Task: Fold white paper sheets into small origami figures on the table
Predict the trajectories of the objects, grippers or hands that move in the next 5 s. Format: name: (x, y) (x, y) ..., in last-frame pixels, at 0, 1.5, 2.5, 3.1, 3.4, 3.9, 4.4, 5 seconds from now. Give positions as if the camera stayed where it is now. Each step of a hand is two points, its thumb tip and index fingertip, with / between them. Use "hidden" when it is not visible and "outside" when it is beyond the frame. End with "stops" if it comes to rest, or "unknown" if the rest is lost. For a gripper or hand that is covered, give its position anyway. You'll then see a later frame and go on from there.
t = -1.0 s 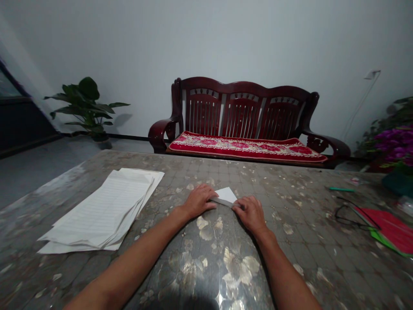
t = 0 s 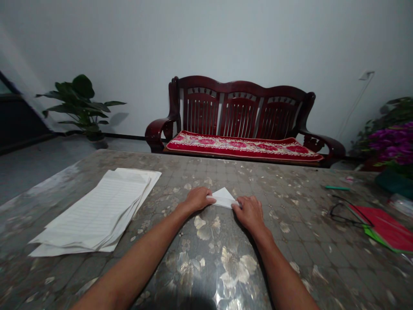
small folded white paper: (223, 198) (223, 201) (220, 197) (219, 196) (219, 197) (219, 197) (218, 197) (230, 189)
left hand: (214, 200)/(211, 200) (213, 210)/(217, 208) (219, 219)/(225, 201) (212, 221)/(217, 205) (203, 220)/(208, 204) (203, 221)/(207, 204) (199, 220)/(205, 203) (203, 194)/(209, 184)
right hand: (234, 205)/(236, 207) (239, 206)/(237, 196) (212, 213)/(216, 193) (224, 212)/(228, 198) (231, 211)/(234, 197) (205, 222)/(208, 202) (231, 213)/(233, 199) (249, 201)/(250, 192)

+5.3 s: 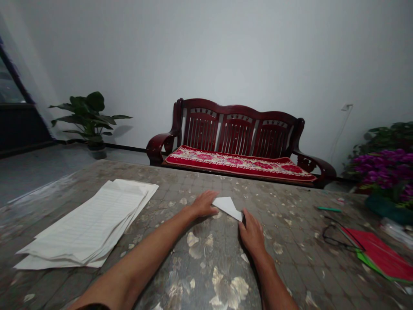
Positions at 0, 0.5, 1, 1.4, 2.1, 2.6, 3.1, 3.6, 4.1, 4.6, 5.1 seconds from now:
small folded white paper: (226, 206) (224, 211) (217, 218) (211, 226) (206, 229) (208, 226) (205, 221) (205, 220) stops
left hand: (215, 211)/(217, 194) (209, 213)/(214, 199) (200, 210)/(204, 212) (200, 211)/(205, 213) (202, 244)/(212, 237) (205, 252)/(213, 244) (206, 238)/(214, 234) (207, 237)/(213, 232) (211, 238)/(212, 235) (211, 231)/(210, 233) (205, 241)/(214, 238)
right hand: (242, 223)/(243, 210) (240, 226)/(239, 210) (238, 227)/(234, 210) (226, 233)/(224, 214) (216, 248)/(209, 221) (222, 246)/(212, 222) (219, 245)/(211, 235) (215, 245)/(210, 238) (216, 236)/(214, 237) (217, 235)/(217, 217) (219, 234)/(218, 219)

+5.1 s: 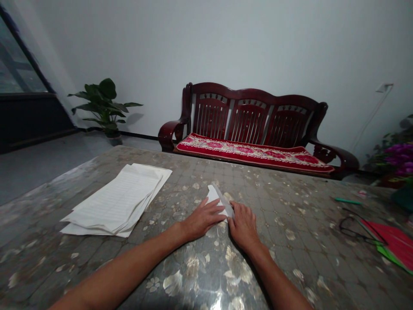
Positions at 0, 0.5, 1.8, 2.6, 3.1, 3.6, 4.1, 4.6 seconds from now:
left hand: (218, 223)/(226, 220) (219, 226)/(226, 215) (215, 210)/(222, 204) (223, 202)/(221, 204) (219, 223)/(220, 213) (209, 216)/(212, 219) (211, 224)/(208, 224) (209, 216)/(206, 218)
right hand: (231, 217)/(230, 204) (232, 216)/(232, 208) (231, 220)/(223, 217) (233, 215)/(236, 196) (226, 223)/(220, 218) (220, 220)/(220, 222) stops

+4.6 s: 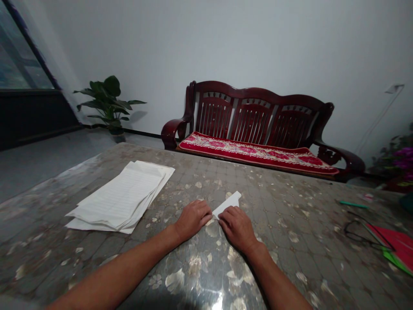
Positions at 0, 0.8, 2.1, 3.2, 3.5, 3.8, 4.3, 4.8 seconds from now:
small folded white paper: (227, 206) (227, 207) (228, 207) (233, 203) (238, 204) (236, 206) (219, 210) (219, 209)
left hand: (211, 216)/(209, 218) (210, 215)/(212, 215) (208, 221)/(210, 222) (218, 216)/(216, 216) (221, 212)/(219, 214) (220, 205)/(218, 202) (210, 196)/(212, 196) (214, 197)/(216, 198)
right hand: (221, 220)/(220, 220) (220, 224)/(216, 222) (225, 221)/(222, 218) (239, 207)/(246, 194) (237, 207)/(238, 201) (240, 206)/(242, 197) (239, 225)/(229, 207) (238, 220)/(230, 211)

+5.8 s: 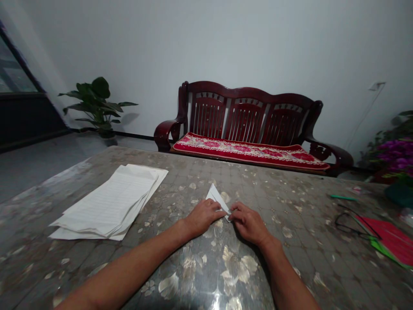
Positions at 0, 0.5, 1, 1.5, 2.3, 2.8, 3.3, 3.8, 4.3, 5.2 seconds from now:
small folded white paper: (216, 201) (215, 200) (215, 200) (214, 199) (214, 200) (214, 200) (214, 201) (216, 204) (211, 214) (225, 205)
left hand: (219, 219)/(227, 216) (221, 217)/(227, 216) (222, 219)/(225, 216) (228, 218)/(226, 216) (226, 217)/(226, 216) (225, 224)/(229, 217) (222, 227)/(226, 218) (223, 212)/(226, 205) (215, 217)/(216, 206) (223, 213)/(225, 213)
right hand: (238, 221)/(228, 222) (233, 220)/(229, 222) (231, 218)/(228, 220) (235, 218)/(232, 219) (233, 215)/(228, 208) (233, 214)/(230, 208) (232, 213)/(230, 215) (233, 216)/(230, 218) (233, 216)/(231, 217) (229, 216)/(224, 215)

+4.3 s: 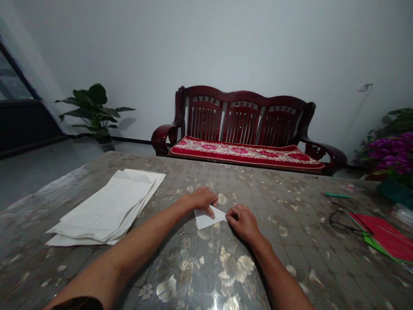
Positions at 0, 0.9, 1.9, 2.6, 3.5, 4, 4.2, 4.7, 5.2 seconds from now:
small folded white paper: (208, 216) (222, 207) (220, 205) (221, 206) (224, 207) (223, 211) (224, 211) (224, 208) (225, 208)
left hand: (212, 219)/(213, 208) (220, 215)/(222, 214) (205, 220)/(206, 220) (204, 214)/(204, 214) (200, 223)/(205, 218) (201, 222)/(206, 218) (200, 221)/(205, 218) (208, 217)/(206, 215) (214, 217)/(212, 210)
right hand: (230, 217)/(228, 218) (226, 217)/(221, 216) (216, 222)/(210, 220) (214, 223)/(208, 220) (213, 223)/(206, 217) (237, 210)/(230, 202) (242, 205)/(241, 194) (238, 209)/(235, 195) (236, 209)/(234, 202)

